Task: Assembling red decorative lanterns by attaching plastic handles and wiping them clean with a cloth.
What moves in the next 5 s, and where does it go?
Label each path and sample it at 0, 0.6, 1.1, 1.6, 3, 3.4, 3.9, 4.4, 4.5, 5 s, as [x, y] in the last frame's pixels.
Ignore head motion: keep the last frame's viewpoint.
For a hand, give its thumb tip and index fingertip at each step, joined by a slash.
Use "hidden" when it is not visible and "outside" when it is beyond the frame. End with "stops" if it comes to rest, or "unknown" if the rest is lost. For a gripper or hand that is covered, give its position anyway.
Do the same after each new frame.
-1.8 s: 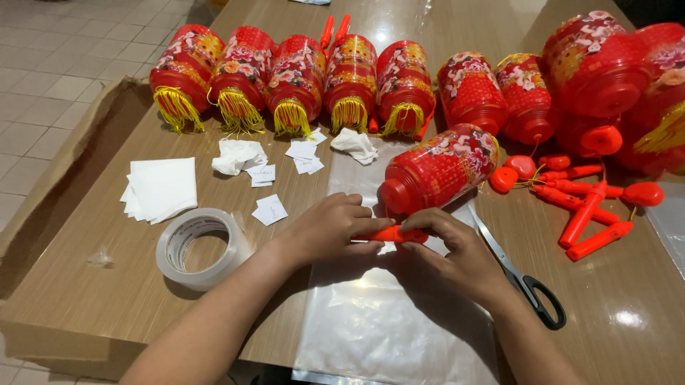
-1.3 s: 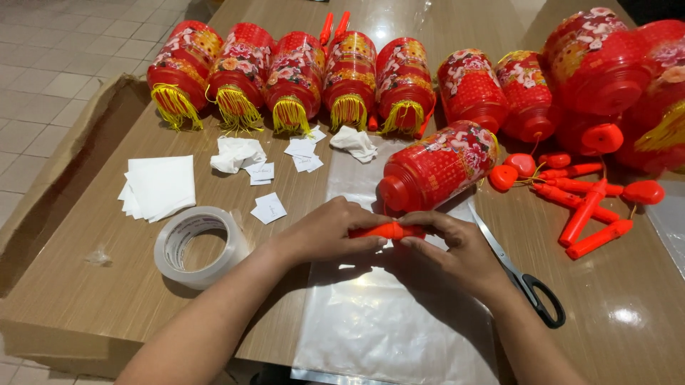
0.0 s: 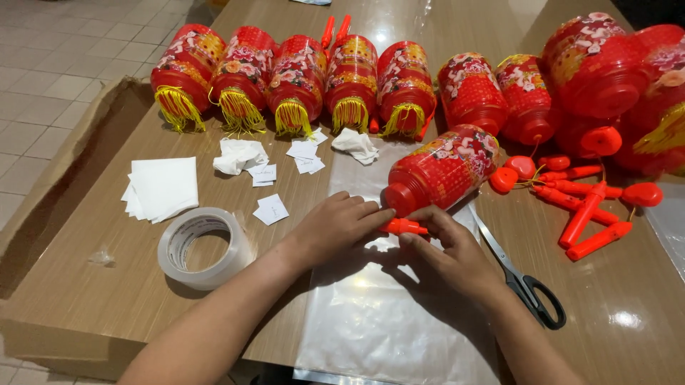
left hand: [388, 235]/[400, 216] [380, 224]/[396, 229] [393, 241]/[406, 215] [384, 231]/[379, 227] [382, 226]/[372, 236] [385, 227]/[380, 218] [386, 237]/[377, 212] [384, 238]/[377, 224] [381, 235]/[376, 223] [387, 248]/[395, 231]
right hand: [405, 238]/[403, 223] [404, 236]/[398, 246] [404, 239]/[402, 256] [401, 243]/[396, 244] [402, 245]/[393, 229] [403, 241]/[398, 237] [401, 244]/[395, 234] [404, 246]/[397, 238] [404, 246]/[397, 240] [404, 244]/[404, 216]

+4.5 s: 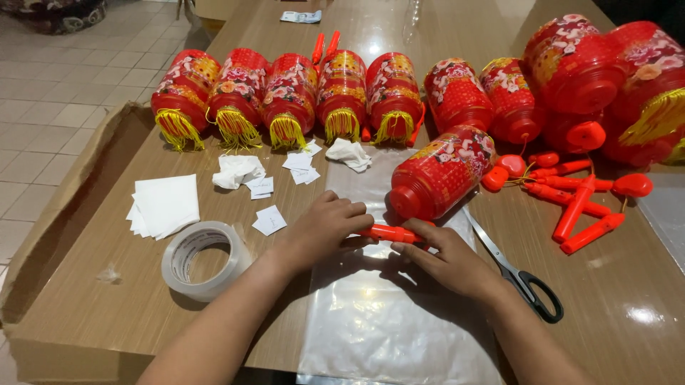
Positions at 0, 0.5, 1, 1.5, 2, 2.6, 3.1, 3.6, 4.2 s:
red floral lantern with yellow tassel: [442, 172] [442, 172] [441, 169] [440, 170] [426, 163] [387, 182] [367, 196] [433, 177] [430, 222]
red plastic handle tube: [377, 232] [372, 235] [368, 199] [363, 199] [324, 183] [357, 234] [368, 252] [347, 203] [346, 191]
red plastic handle cap: [407, 236] [404, 228] [389, 180] [382, 178] [333, 143] [381, 223] [397, 241] [356, 161] [355, 154]
left hand: [374, 238]/[369, 226] [379, 250]/[387, 233] [359, 205]/[378, 192] [358, 200]/[374, 195] [320, 174]/[343, 167] [360, 248]/[370, 234] [376, 251]/[378, 254] [340, 203]/[362, 190] [338, 181]/[359, 190]
right hand: [394, 247]/[389, 242] [395, 245]/[394, 218] [440, 205]/[447, 182] [444, 203]/[444, 188] [458, 198]/[456, 186] [391, 236]/[429, 166] [373, 268]/[387, 199] [428, 207]/[456, 161] [483, 173]/[418, 177]

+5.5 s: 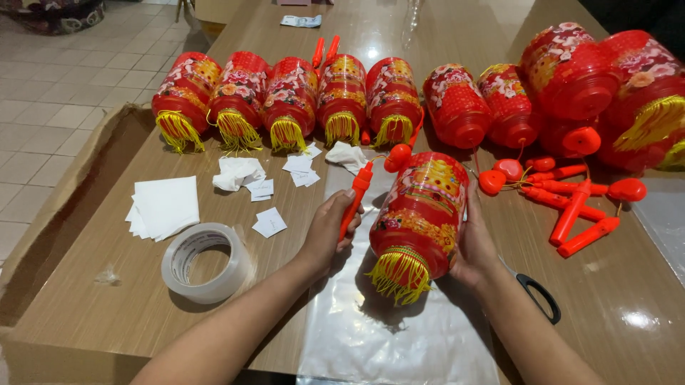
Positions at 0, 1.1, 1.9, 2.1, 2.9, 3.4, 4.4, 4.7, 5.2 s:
red floral lantern with yellow tassel: [421, 214] [408, 196] [437, 173] [447, 176] [424, 234] [426, 231] [430, 197] [434, 204] [434, 204]
red plastic handle tube: [353, 203] [340, 185] [392, 278] [392, 277] [345, 199] [348, 194] [361, 211] [390, 244] [388, 251]
red plastic handle cap: [364, 175] [348, 157] [424, 284] [423, 284] [360, 180] [361, 167] [381, 186] [422, 237] [422, 239]
left hand: [350, 189]/[362, 211] [336, 190]/[352, 191] [400, 295]/[387, 268] [400, 296]/[387, 267] [342, 205]/[350, 209] [363, 206]/[356, 193] [375, 223]/[369, 209] [381, 258]/[390, 237] [394, 270]/[397, 256]
right hand: [474, 179]/[419, 191] [401, 240]/[460, 172] [413, 222]/[486, 171] [419, 223]/[506, 170] [483, 192]/[435, 181] [460, 183]/[452, 189] [406, 230]/[395, 228] [404, 220]/[399, 240] [399, 215]/[402, 254]

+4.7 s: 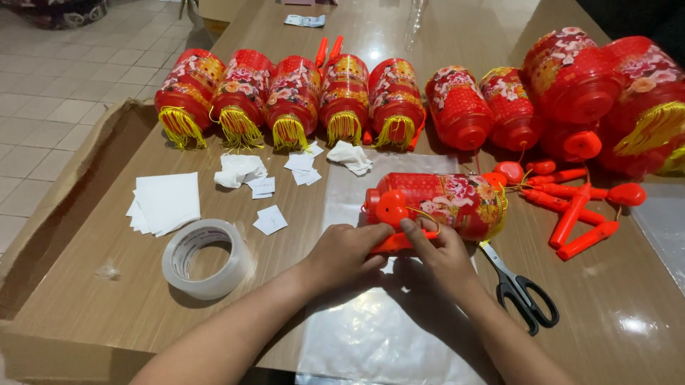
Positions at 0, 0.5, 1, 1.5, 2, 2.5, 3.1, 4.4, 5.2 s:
red plastic handle tube: [392, 243] [390, 249] [400, 242] [369, 266] [395, 242] [394, 245] [370, 261] [393, 242] [391, 244]
left hand: [382, 256]/[391, 236] [395, 269]/[399, 254] [397, 258]/[402, 237] [395, 244]/[406, 260] [399, 255]/[400, 231] [398, 242]/[401, 236] [397, 249]/[405, 259] [401, 253]/[398, 240] [402, 247]/[398, 244]
right hand: [407, 218]/[401, 238] [402, 213]/[404, 252] [408, 214]/[416, 259] [399, 220]/[404, 263] [409, 209]/[418, 252] [411, 215]/[419, 256] [403, 220]/[418, 259] [408, 214]/[417, 250] [414, 214]/[425, 250]

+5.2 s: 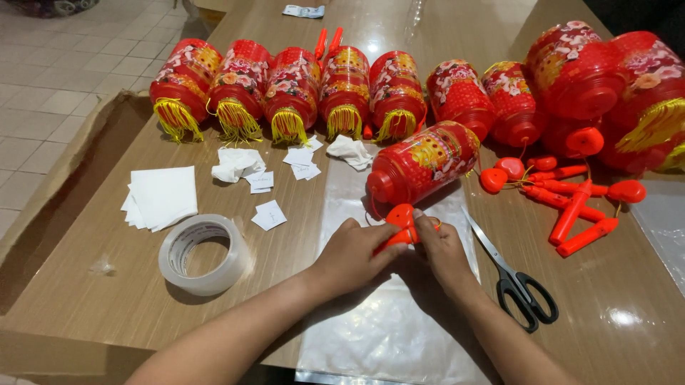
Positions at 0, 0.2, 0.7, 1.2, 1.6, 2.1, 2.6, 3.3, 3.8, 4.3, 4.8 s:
red plastic handle tube: [392, 242] [369, 260] [376, 221] [385, 227] [379, 223] [380, 225] [377, 224] [402, 231] [425, 210] [475, 201] [426, 242]
red plastic handle cap: [426, 230] [424, 227] [413, 238] [415, 270] stops
blue and silver battery: hidden hidden [396, 213] [434, 200] [467, 189] [518, 192] stops
left hand: [403, 245]/[399, 242] [394, 228]/[403, 238] [394, 228]/[393, 206] [396, 237]/[400, 213] [390, 231]/[391, 208] [393, 232]/[392, 210] [390, 231]/[388, 209] [399, 255]/[412, 237] [368, 201]/[393, 219] [376, 214]/[382, 217] [389, 218]/[385, 211]
right hand: [415, 211]/[426, 248] [423, 204]/[435, 242] [398, 233]/[427, 258] [398, 224]/[390, 229] [484, 180]/[477, 181] [524, 182]/[525, 185] [519, 185]/[526, 188] [417, 208]/[387, 228] [435, 203]/[430, 201] [476, 188]/[480, 186] [423, 223]/[430, 208]

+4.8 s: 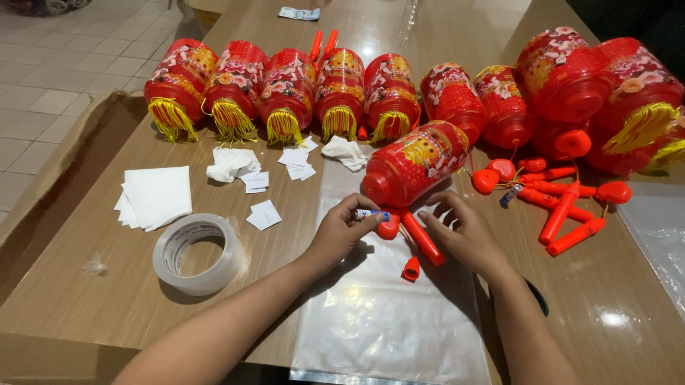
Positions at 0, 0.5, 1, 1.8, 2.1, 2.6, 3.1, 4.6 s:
red plastic handle tube: [422, 237] [422, 237] [422, 237] [422, 237] [422, 237] [410, 241] [410, 230] [412, 240]
red plastic handle cap: [411, 269] [411, 269] [411, 269] [411, 269] [411, 269] [403, 275] [380, 222] [375, 238]
blue and silver battery: [372, 215] [404, 227] [545, 187] [517, 199] stops
left hand: [384, 217]/[380, 210] [403, 256]/[389, 217] [390, 238]/[392, 222] [385, 234]/[386, 217] [374, 217]/[375, 202] [397, 281]/[412, 267] [386, 235]/[388, 217] [389, 242]/[381, 243]
right hand: [417, 222]/[424, 207] [410, 245]/[405, 221] [532, 191]/[546, 187] [519, 195]/[539, 184] [449, 243]/[441, 220] [413, 276]/[403, 254] [426, 279]/[411, 241] [403, 257]/[396, 233]

